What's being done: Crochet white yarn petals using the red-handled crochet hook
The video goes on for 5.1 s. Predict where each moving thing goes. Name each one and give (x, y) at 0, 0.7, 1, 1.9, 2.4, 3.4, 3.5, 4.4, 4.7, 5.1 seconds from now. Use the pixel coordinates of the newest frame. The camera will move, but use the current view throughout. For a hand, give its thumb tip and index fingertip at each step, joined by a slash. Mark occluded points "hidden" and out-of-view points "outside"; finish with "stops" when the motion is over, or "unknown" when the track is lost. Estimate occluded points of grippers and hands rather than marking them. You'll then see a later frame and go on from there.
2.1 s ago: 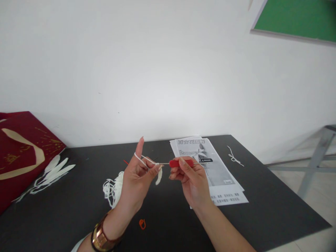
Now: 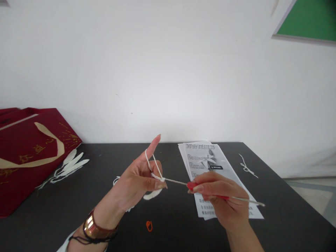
red-handled crochet hook: (206, 190) (201, 181) (199, 177) (202, 178) (202, 179) (196, 172) (197, 172) (199, 177) (201, 177) (201, 173)
white crocheted yarn petal: (155, 192) (162, 191) (163, 190) (160, 192) (161, 194) (165, 190) (164, 189) (161, 192) (167, 184) (170, 184)
left hand: (166, 183)/(158, 138) (168, 178)/(168, 145) (168, 178)/(167, 143) (166, 179)/(161, 139) (168, 181)/(162, 140) (169, 175)/(156, 137) (168, 174)/(154, 136) (166, 176)/(154, 136) (167, 170)/(144, 137) (169, 173)/(139, 142)
right hand: (202, 191)/(197, 191) (201, 181)/(196, 179) (199, 176)/(194, 173) (202, 181)/(200, 178) (200, 180)/(202, 178) (196, 167)/(191, 169) (197, 167)/(194, 169) (197, 173)/(194, 173) (200, 171)/(196, 172) (200, 165)/(196, 170)

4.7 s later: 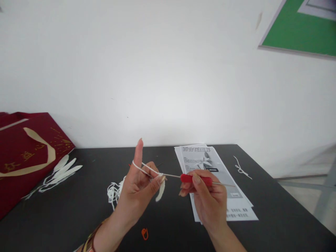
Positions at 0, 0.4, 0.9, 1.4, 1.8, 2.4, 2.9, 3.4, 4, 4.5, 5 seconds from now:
red-handled crochet hook: (195, 180) (195, 176) (191, 175) (179, 198) (184, 194) (190, 190) (194, 185) (195, 183) (196, 184) (195, 181) (196, 184)
white crocheted yarn petal: (162, 188) (165, 188) (166, 195) (161, 187) (155, 195) (153, 198) (151, 195) (149, 198) (148, 201) (148, 202) (147, 205)
left hand: (161, 174)/(139, 141) (164, 178)/(133, 146) (168, 180)/(148, 144) (165, 174)/(147, 146) (160, 182)/(151, 143) (161, 183)/(151, 142) (158, 180)/(149, 140) (157, 185)/(149, 140) (159, 188)/(151, 141) (159, 189)/(153, 143) (157, 196)/(156, 146)
right hand: (194, 174)/(190, 175) (194, 168)/(191, 174) (190, 170)/(186, 175) (178, 201)/(169, 194) (182, 196)/(176, 193) (188, 193)/(185, 188) (194, 185)/(191, 180) (196, 183)/(194, 179) (198, 185)/(196, 182) (196, 179)/(194, 178) (197, 185)/(197, 182)

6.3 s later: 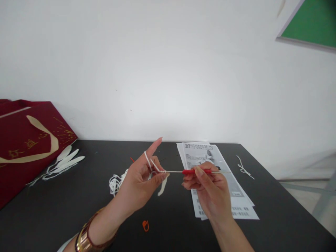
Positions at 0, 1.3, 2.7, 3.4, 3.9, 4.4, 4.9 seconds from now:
red-handled crochet hook: (196, 172) (192, 168) (193, 173) (191, 177) (194, 176) (195, 170) (192, 169)
white crocheted yarn petal: (164, 183) (183, 187) (191, 204) (186, 210) (188, 204) (176, 182) (170, 180)
left hand: (168, 169)/(159, 138) (161, 169)/(166, 176) (156, 153)/(169, 159) (174, 177)/(167, 178) (195, 215)/(198, 170) (179, 175)/(175, 147) (170, 166)/(155, 146)
right hand: (196, 168)/(195, 172) (192, 159)/(189, 166) (191, 162)/(189, 175) (188, 164)/(186, 179) (192, 163)/(189, 176) (194, 161)/(188, 168) (190, 163)/(185, 164)

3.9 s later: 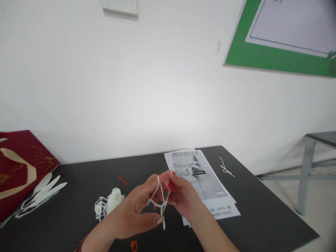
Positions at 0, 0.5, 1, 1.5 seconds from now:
red-handled crochet hook: (171, 185) (172, 178) (169, 178) (169, 179)
white crocheted yarn petal: (163, 212) (154, 193) (150, 192) (147, 194)
left hand: (164, 220)/(171, 179) (157, 186)/(153, 160) (149, 179)/(136, 161) (152, 181)/(148, 158)
right hand: (169, 173)/(167, 185) (170, 171)/(166, 178) (166, 174)/(164, 175) (165, 174)/(162, 178)

